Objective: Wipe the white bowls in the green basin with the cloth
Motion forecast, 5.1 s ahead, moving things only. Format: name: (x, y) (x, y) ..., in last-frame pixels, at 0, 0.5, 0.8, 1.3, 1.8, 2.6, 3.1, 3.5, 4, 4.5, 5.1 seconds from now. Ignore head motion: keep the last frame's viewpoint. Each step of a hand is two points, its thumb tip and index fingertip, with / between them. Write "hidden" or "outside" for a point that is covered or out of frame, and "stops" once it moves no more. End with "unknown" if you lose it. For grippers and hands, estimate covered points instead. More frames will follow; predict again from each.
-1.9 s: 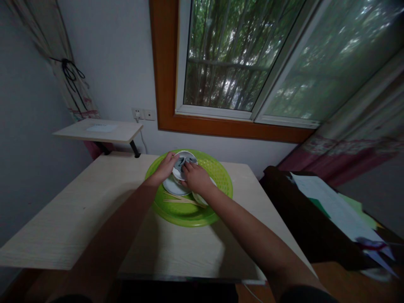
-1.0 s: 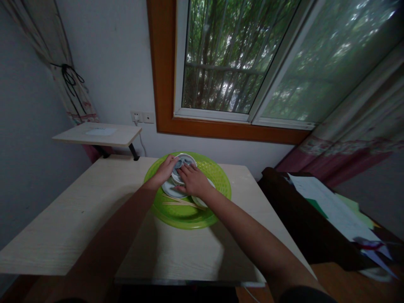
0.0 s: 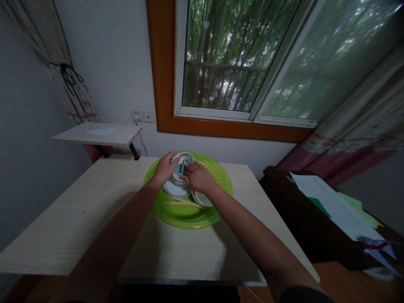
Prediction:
gray-blue cloth: (184, 167) (183, 170) (181, 165) (183, 169) (177, 170) (179, 170) (183, 163) (185, 167) (180, 170) (184, 164) (180, 170)
right hand: (182, 178)/(183, 173) (181, 179)/(182, 180) (176, 186)/(174, 173) (177, 183)/(182, 176) (177, 186)/(175, 177) (182, 184)/(176, 175) (179, 188)/(176, 168) (182, 184)/(185, 174) (179, 189)/(175, 177) (182, 184)/(182, 168) (182, 185)/(175, 175)

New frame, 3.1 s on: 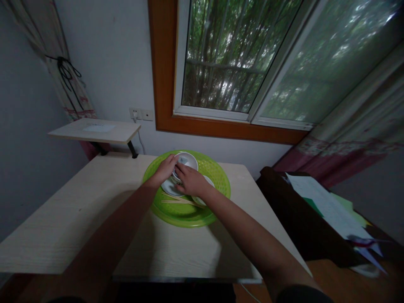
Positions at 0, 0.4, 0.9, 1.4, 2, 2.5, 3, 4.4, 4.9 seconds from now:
gray-blue cloth: (182, 162) (184, 166) (179, 169) (183, 162) (178, 169) (177, 169) (182, 167) (184, 160) (177, 166)
right hand: (177, 187)/(175, 167) (180, 182)/(183, 173) (177, 188)/(173, 176) (180, 183)/(181, 167) (180, 184)/(174, 174) (179, 183)/(176, 177) (183, 175)/(182, 174) (184, 174)/(182, 172) (179, 182)/(172, 170)

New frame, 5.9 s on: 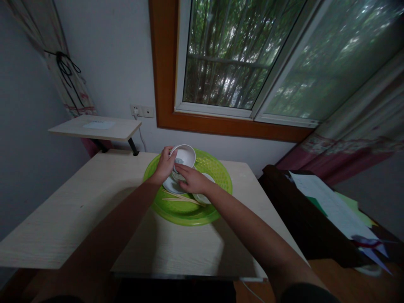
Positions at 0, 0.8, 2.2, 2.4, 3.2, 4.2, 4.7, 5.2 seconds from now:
gray-blue cloth: (178, 164) (181, 164) (177, 164) (179, 163) (183, 161) (185, 157) (184, 158) (179, 165)
right hand: (180, 182)/(173, 167) (180, 179)/(175, 170) (178, 178)/(172, 167) (178, 177)/(173, 167) (184, 174)/(180, 171) (185, 169)/(183, 166) (184, 172)/(185, 171) (178, 182)/(171, 169)

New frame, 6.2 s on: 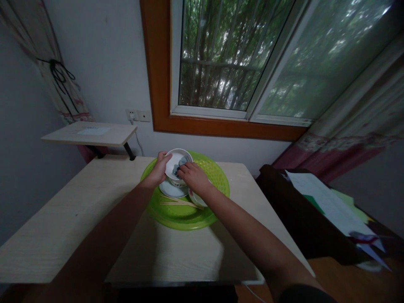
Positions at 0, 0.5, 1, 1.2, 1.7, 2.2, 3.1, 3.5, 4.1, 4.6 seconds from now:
right hand: (181, 177)/(181, 176) (176, 185)/(168, 170) (178, 184)/(176, 176) (179, 186)/(171, 176) (173, 192)/(172, 169) (174, 189)/(177, 178) (176, 187)/(179, 166) (175, 189)/(176, 178) (173, 191)/(170, 171) (176, 183)/(180, 165)

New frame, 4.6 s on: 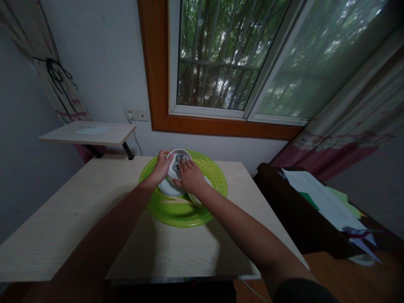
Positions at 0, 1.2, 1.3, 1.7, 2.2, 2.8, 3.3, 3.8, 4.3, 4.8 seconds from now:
gray-blue cloth: (179, 162) (177, 162) (177, 162) (171, 170) (171, 168) (177, 165) (171, 166) (179, 160) (176, 167) (176, 162)
left hand: (173, 155)/(170, 154) (168, 152)/(166, 146) (169, 152)/(168, 147) (171, 154)/(167, 149) (169, 153)/(165, 149) (170, 153)/(168, 151) (170, 153)/(170, 151) (174, 155)/(174, 156) stops
right hand: (174, 181)/(179, 163) (180, 172)/(176, 169) (180, 171)/(177, 168) (177, 179)/(169, 171) (174, 179)/(169, 173) (179, 173)/(178, 171) (174, 183)/(166, 167) (173, 185)/(172, 164) (172, 182)/(178, 174) (171, 187)/(171, 167)

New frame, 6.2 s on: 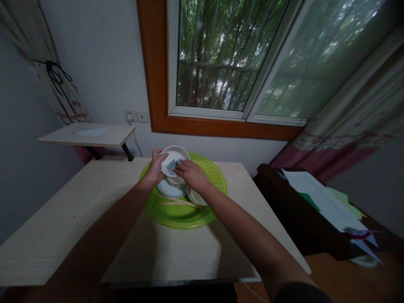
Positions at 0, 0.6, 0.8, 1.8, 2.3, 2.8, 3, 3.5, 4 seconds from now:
right hand: (178, 175)/(174, 172) (179, 173)/(174, 167) (175, 184)/(166, 167) (181, 171)/(178, 164) (180, 172)/(179, 171) (181, 172)/(181, 171) (181, 172)/(180, 170) (176, 179)/(166, 171) (174, 185)/(167, 171)

